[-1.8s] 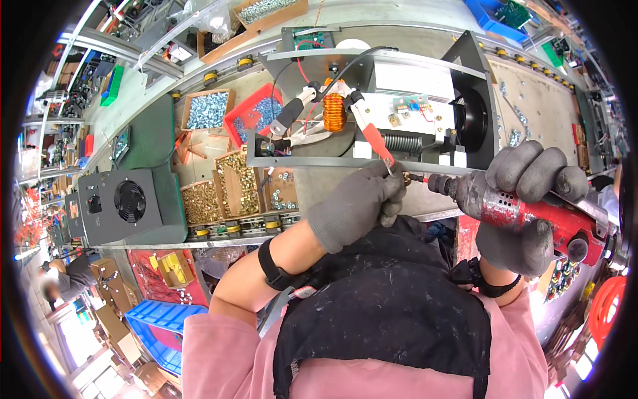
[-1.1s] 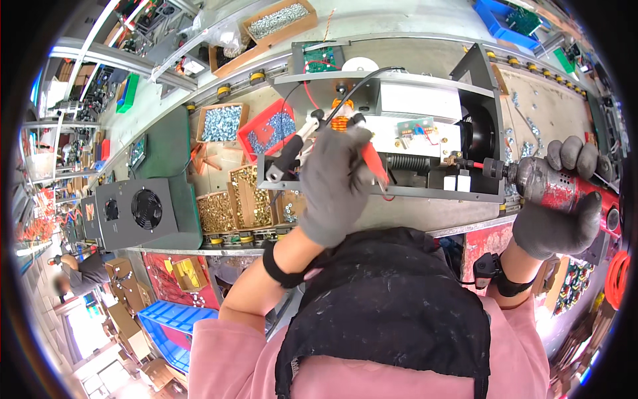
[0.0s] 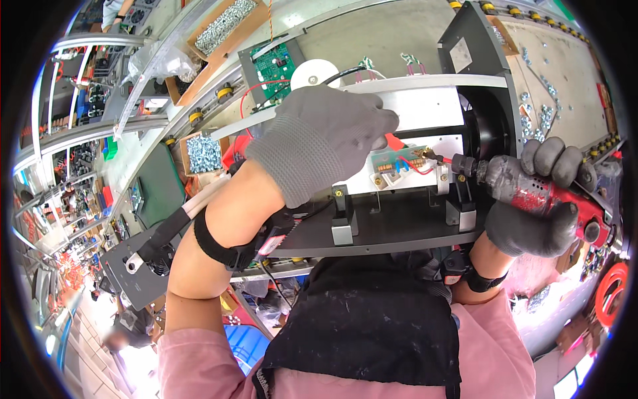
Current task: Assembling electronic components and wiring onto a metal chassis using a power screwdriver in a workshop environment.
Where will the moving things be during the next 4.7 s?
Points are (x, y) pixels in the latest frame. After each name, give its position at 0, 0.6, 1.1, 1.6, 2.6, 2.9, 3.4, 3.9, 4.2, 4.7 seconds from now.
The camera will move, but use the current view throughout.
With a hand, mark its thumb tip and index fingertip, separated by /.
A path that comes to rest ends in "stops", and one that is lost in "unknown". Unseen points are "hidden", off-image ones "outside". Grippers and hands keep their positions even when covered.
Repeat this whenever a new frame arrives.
red pneumatic screwdriver: (536, 194) (499, 224) (481, 248) (458, 265) (345, 285) (250, 270) (206, 285) (163, 274) (164, 271) (180, 288)
white cable with red sleeve: (393, 141) (378, 143) (381, 146) (367, 153) (308, 186) (264, 193) (214, 215) (214, 221) (208, 228) (214, 223)
left hand: (374, 137)/(376, 128) (364, 132)/(363, 123) (368, 135)/(370, 128) (349, 135)/(345, 138) (316, 168)/(315, 158) (282, 168)/(285, 162) (240, 177)/(243, 175) (237, 178)/(240, 174) (234, 186)/(235, 174) (243, 179)/(247, 171)
right hand: (577, 231)/(585, 170) (515, 271)/(550, 228) (468, 308)/(514, 273) (430, 301)/(475, 291) (333, 324)/(379, 283) (264, 306)/(230, 244) (210, 302)/(188, 273) (173, 285)/(140, 250) (173, 280)/(141, 239) (189, 292)/(155, 272)

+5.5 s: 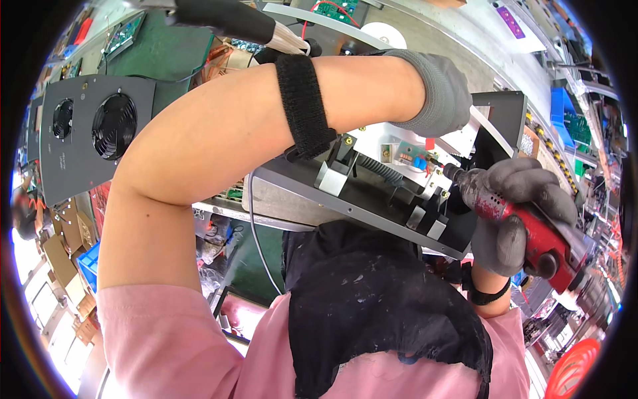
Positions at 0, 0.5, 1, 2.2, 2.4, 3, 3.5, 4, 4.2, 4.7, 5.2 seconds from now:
red pneumatic screwdriver: (516, 219) (534, 216) (535, 216) (563, 236) (563, 235) (568, 236) (572, 289) (569, 298) (574, 294) (569, 269) (562, 257)
white cable with red sleeve: (430, 144) (454, 158) (480, 174) (521, 184) (526, 182) stops
white cable with black sleeve: (227, 17) (227, 17) (227, 17) (227, 17) (227, 17) (227, 17) (227, 17) (227, 17) (227, 17) (521, 170) (493, 174)
small green circuit board: (411, 157) (411, 157) (411, 157) (411, 157) (463, 163) (495, 193) stops
left hand: (423, 115)/(428, 112) (451, 134)/(456, 124) (396, 160)/(389, 155) (524, 179)/(523, 154) (495, 200)/(489, 178) (512, 207)/(507, 196) (522, 200)/(504, 208) (526, 196)/(509, 222) (509, 170)/(488, 142) (539, 175)/(545, 172) (495, 160)/(501, 162)
right hand: (505, 242)/(556, 191) (522, 220)/(560, 176) (513, 201)/(541, 170) (555, 222)/(570, 213) (558, 224)/(572, 216) (566, 231)/(575, 214) (573, 298)/(591, 274) (562, 309)/(585, 289) (570, 308)/(590, 288) (578, 284)/(583, 266) (568, 266)/(577, 249)

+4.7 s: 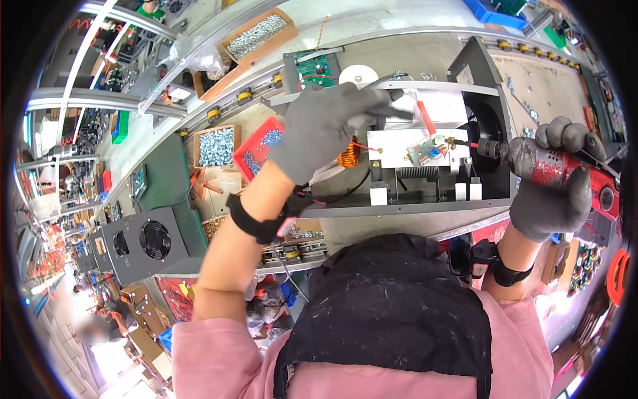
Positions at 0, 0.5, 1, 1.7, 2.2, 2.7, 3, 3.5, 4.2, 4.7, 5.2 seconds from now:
red pneumatic screwdriver: (553, 168) (532, 159) (495, 183) (483, 183) (477, 131) (476, 129) (476, 131) (476, 129) (497, 123) (490, 122) (501, 118)
white cable with black sleeve: (397, 113) (404, 135) (402, 136) (403, 136) (410, 134) (409, 129) (410, 132) (412, 133) (410, 133) stops
left hand: (372, 108)/(383, 95) (374, 128)/(390, 123) (381, 124)/(396, 123) (378, 125)/(390, 125) (386, 120)/(395, 118) (395, 111)/(431, 92) (394, 126)/(426, 103) (399, 128)/(424, 107) (395, 127)/(420, 105) (395, 127)/(420, 105) (397, 136)/(421, 117)
right hand: (587, 180)/(580, 140) (553, 164)/(553, 126) (485, 191)/(510, 158) (476, 178)/(501, 144) (451, 117)/(467, 88) (444, 126)/(453, 99) (448, 129)/(454, 95) (446, 127)/(451, 98) (484, 111)/(494, 78) (471, 107)/(477, 82) (493, 106)/(495, 71)

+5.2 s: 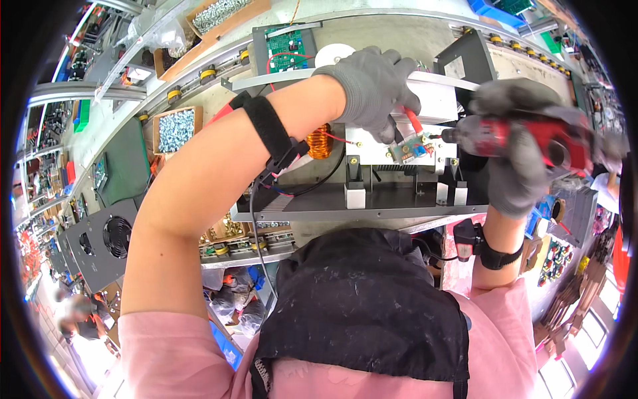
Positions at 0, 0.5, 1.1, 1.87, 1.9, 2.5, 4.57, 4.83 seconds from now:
red pneumatic screwdriver: (518, 140) (556, 199) (554, 225) (541, 236) (541, 237) (506, 354) hidden hidden
white cable with red sleeve: (413, 120) (402, 109) stops
white cable with black sleeve: (396, 133) (383, 123) stops
thin black cable: hidden (324, 100) (310, 74) (291, 40) stops
left hand: (381, 129)/(410, 109) (382, 61)/(395, 51) outside (255, 136)/(264, 125) (255, 136)/(263, 126) (193, 192)/(202, 168) (187, 280)/(182, 282) (187, 277)/(183, 279)
right hand: (513, 126)/(521, 85) (579, 214)/(570, 158) (574, 237)/(580, 186) (561, 250)/(566, 199) (562, 252)/(566, 198) unknown

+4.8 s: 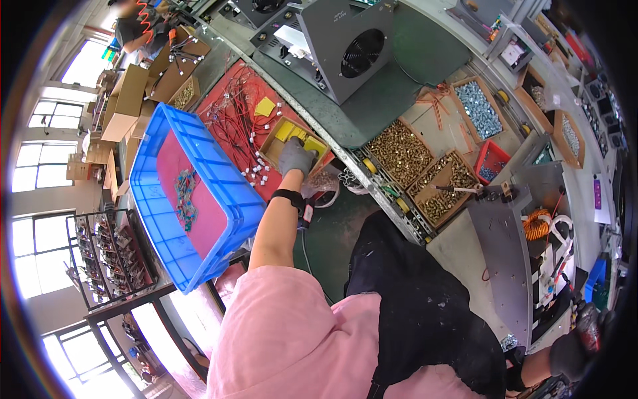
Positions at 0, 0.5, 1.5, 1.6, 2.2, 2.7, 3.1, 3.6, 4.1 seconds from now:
red pneumatic screwdriver: hidden hidden (594, 319) (595, 309) (593, 299) (593, 328) (591, 337) (592, 334) (581, 315)
yellow insulating plate: hidden (346, 110) (543, 276) stops
left hand: (313, 152)/(301, 145) (331, 112)/(326, 111) (542, 282)/(555, 270) (542, 281)/(555, 267) (545, 282)/(556, 268) (556, 276)/(560, 270) (570, 278)/(562, 285) (574, 279)/(558, 293) (565, 255)/(544, 257)

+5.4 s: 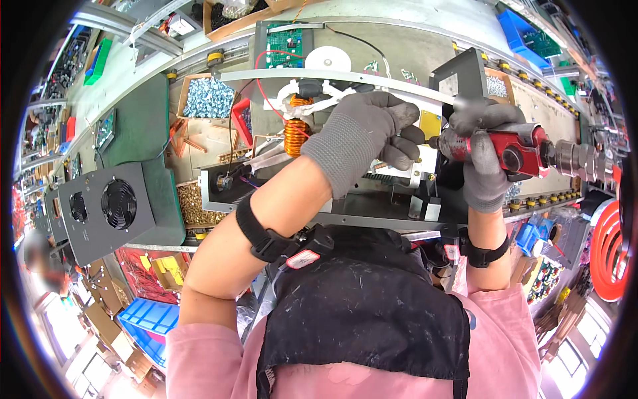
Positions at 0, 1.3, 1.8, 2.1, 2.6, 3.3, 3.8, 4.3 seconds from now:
red pneumatic screwdriver: (496, 148) (537, 185) (536, 151) (506, 102) (504, 93) (504, 97) (501, 95) (495, 97)
left hand: (410, 108)/(413, 116) (417, 112)/(428, 124) (421, 128)/(435, 143) (405, 149)/(414, 140) (408, 135)/(410, 142) (408, 128)/(410, 139) (409, 129)/(409, 138) (407, 120)/(408, 139)
right hand: (472, 134)/(485, 112) (541, 208)/(577, 158) (535, 148)/(548, 107) (487, 91)/(493, 59) (491, 81)/(494, 56) (490, 88)/(497, 59) (482, 85)/(493, 57) (467, 82)/(477, 62)

